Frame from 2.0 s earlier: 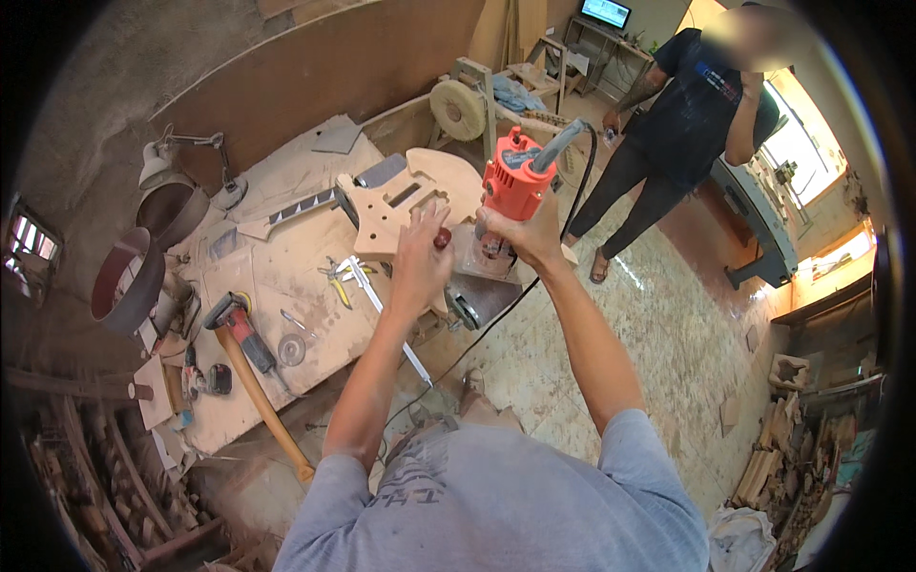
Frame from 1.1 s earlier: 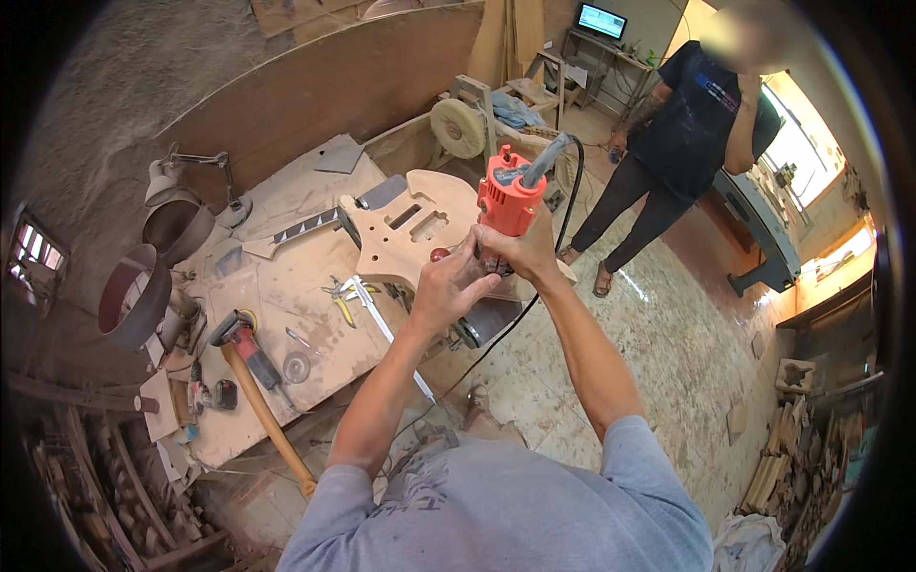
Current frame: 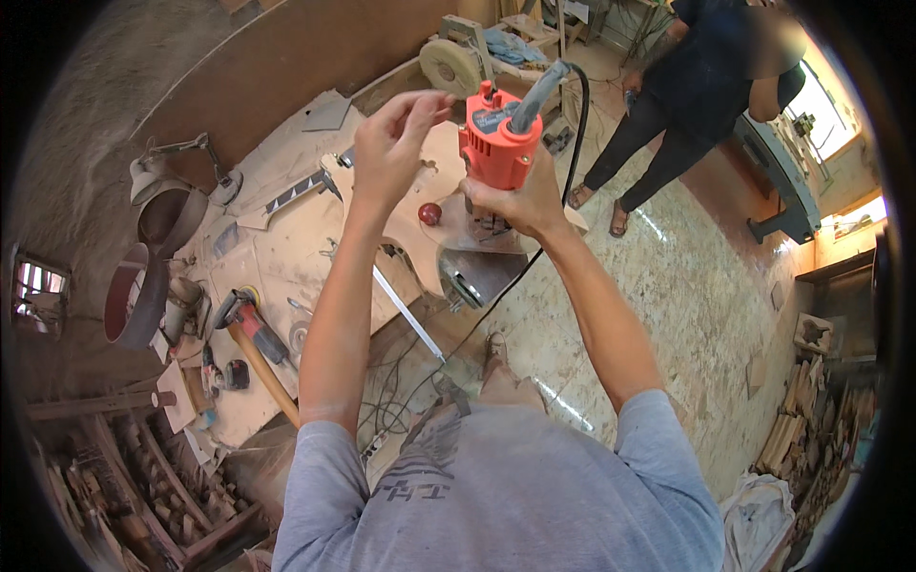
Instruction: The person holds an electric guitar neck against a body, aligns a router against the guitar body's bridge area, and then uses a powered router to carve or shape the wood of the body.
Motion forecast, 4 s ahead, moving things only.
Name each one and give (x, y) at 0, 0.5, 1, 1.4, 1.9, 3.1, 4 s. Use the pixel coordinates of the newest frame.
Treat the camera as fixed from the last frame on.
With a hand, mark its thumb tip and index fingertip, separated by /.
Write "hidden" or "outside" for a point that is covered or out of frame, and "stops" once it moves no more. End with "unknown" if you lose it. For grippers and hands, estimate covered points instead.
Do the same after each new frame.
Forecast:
left hand: (443, 108)/(449, 103) (443, 230)/(440, 198) (447, 232)/(443, 200) (437, 214)/(431, 185) (445, 219)/(441, 192) (442, 222)/(438, 196) (438, 223)/(438, 196)
right hand: (465, 187)/(483, 127) (469, 184)/(485, 148) (471, 189)/(488, 144) (458, 176)/(484, 116) (474, 178)/(491, 140) (463, 190)/(490, 140) (456, 197)/(497, 136)

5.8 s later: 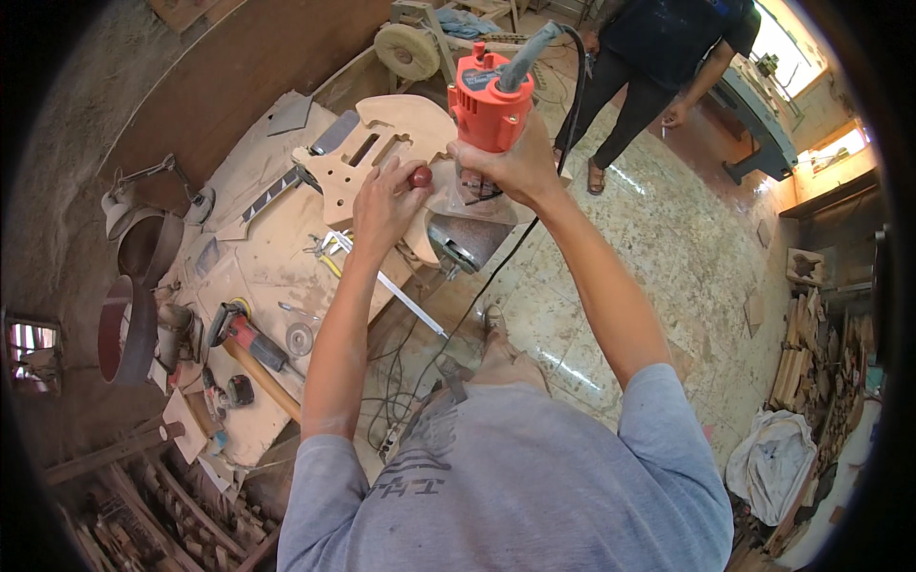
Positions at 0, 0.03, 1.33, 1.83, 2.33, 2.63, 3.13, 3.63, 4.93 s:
orange trim router with clear base and red knob: (487, 133) (491, 134) (499, 131) (498, 139) (504, 134) (495, 127) (503, 137) (502, 130) (468, 115)
left hand: (427, 192)/(422, 165) (427, 193)/(423, 166) (438, 192)/(429, 165) (435, 195)/(433, 167) (440, 192)/(435, 164) (437, 189)/(428, 163) (438, 194)/(436, 166) (439, 190)/(434, 161) (417, 176)/(406, 154)
right hand: (455, 150)/(476, 98) (455, 154)/(477, 95) (468, 146)/(484, 105) (464, 159)/(492, 96) (473, 151)/(489, 110) (465, 148)/(487, 82) (472, 149)/(492, 110) (473, 144)/(487, 103) (440, 135)/(459, 74)

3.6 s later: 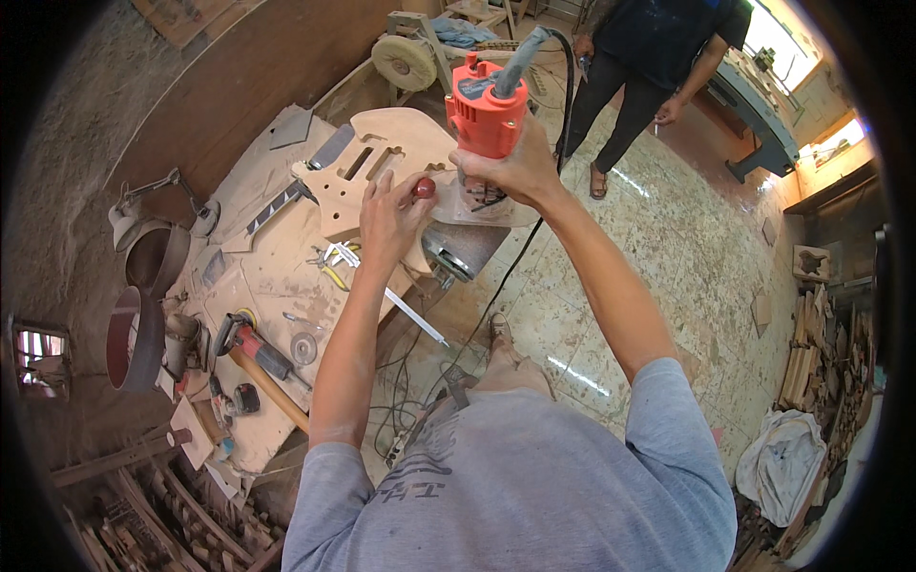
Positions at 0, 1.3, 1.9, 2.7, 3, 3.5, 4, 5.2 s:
orange trim router with clear base and red knob: (487, 139) (453, 126) (462, 126) (492, 138) (479, 133) (451, 125) (447, 130) (467, 137)
left hand: (430, 201)/(424, 173) (408, 189)/(396, 167) (415, 192)/(402, 170) (430, 203)/(425, 179) (426, 196)/(414, 171) (407, 188)/(394, 168) (401, 188)/(391, 172) (413, 203)/(399, 183)
right hand: (456, 155)/(469, 113) (424, 148)/(441, 86) (433, 146)/(446, 94) (463, 156)/(473, 120) (450, 150)/(460, 110) (421, 148)/(438, 85) (413, 154)/(436, 89) (437, 157)/(447, 111)

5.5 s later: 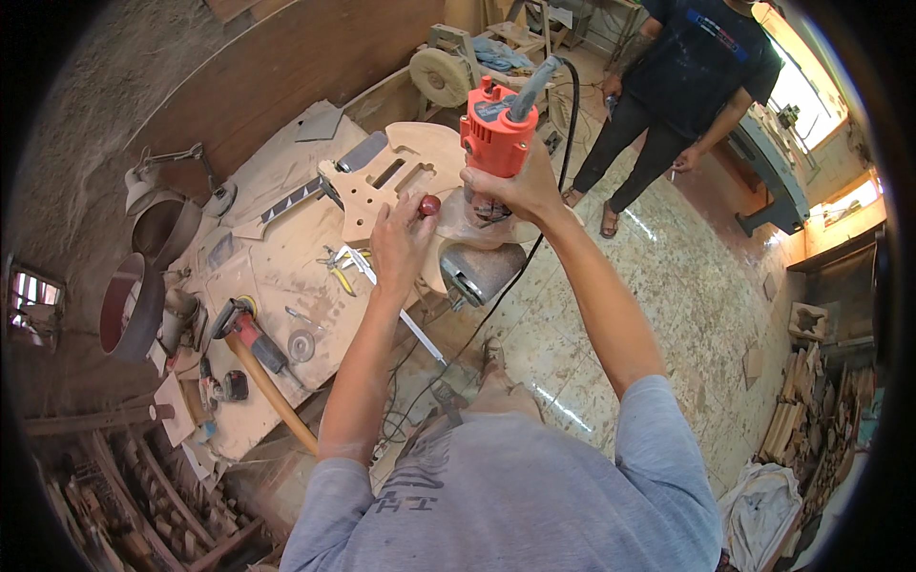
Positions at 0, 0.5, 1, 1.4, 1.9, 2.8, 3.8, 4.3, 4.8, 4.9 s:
orange trim router with clear base and red knob: (494, 159) (497, 160) (507, 171) (476, 157) (493, 166) (485, 182) (482, 163) (474, 155) stops
right hand: (465, 174)/(481, 133) (470, 176)/(486, 127) (480, 185)/(494, 137) (445, 177)/(474, 108) (465, 179)/(480, 139) (445, 198)/(483, 143) (448, 180)/(469, 128) (442, 172)/(459, 126) (443, 175)/(467, 111) (444, 173)/(462, 120)

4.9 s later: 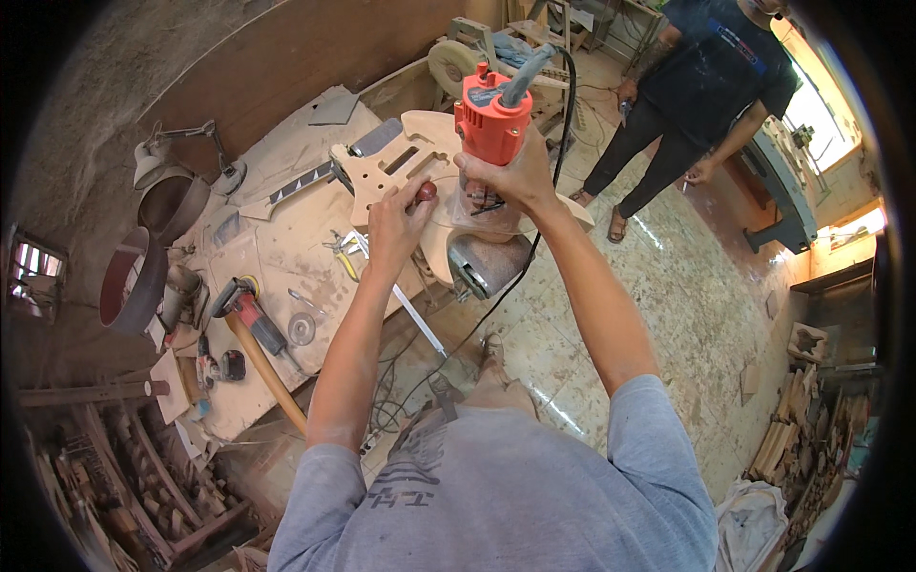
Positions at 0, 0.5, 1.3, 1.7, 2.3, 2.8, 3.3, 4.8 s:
orange trim router with clear base and red knob: (491, 146) (491, 156) (483, 157) (478, 155) (479, 147) (491, 151) (492, 156) (476, 159)
right hand: (458, 162)/(480, 111) (457, 169)/(479, 120) (447, 174)/(480, 114) (443, 171)/(479, 108) (449, 163)/(474, 108) (462, 166)/(483, 115) (460, 174)/(493, 110) (441, 175)/(481, 116)

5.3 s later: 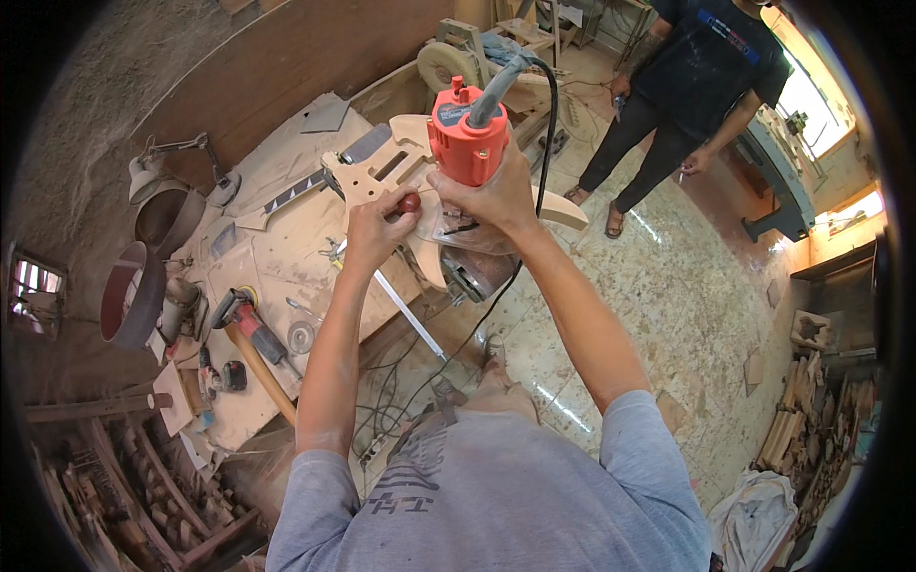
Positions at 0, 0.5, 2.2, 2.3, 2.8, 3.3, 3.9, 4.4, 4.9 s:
orange trim router with clear base and red knob: (467, 166) (471, 168) (476, 172) (476, 171) (476, 171) (481, 168) stops
left hand: (414, 213)/(412, 189) (413, 215)/(413, 193) (416, 217)/(417, 199) (416, 217)/(417, 198) (415, 218)/(417, 197) (422, 223)/(420, 199) stops
right hand: (428, 180)/(469, 122) (429, 185)/(467, 128) (436, 188)/(474, 130) (436, 188)/(474, 130) (436, 188)/(472, 129) (444, 188)/(473, 125) (441, 188)/(471, 127) (453, 193)/(480, 136) (447, 192)/(484, 128)

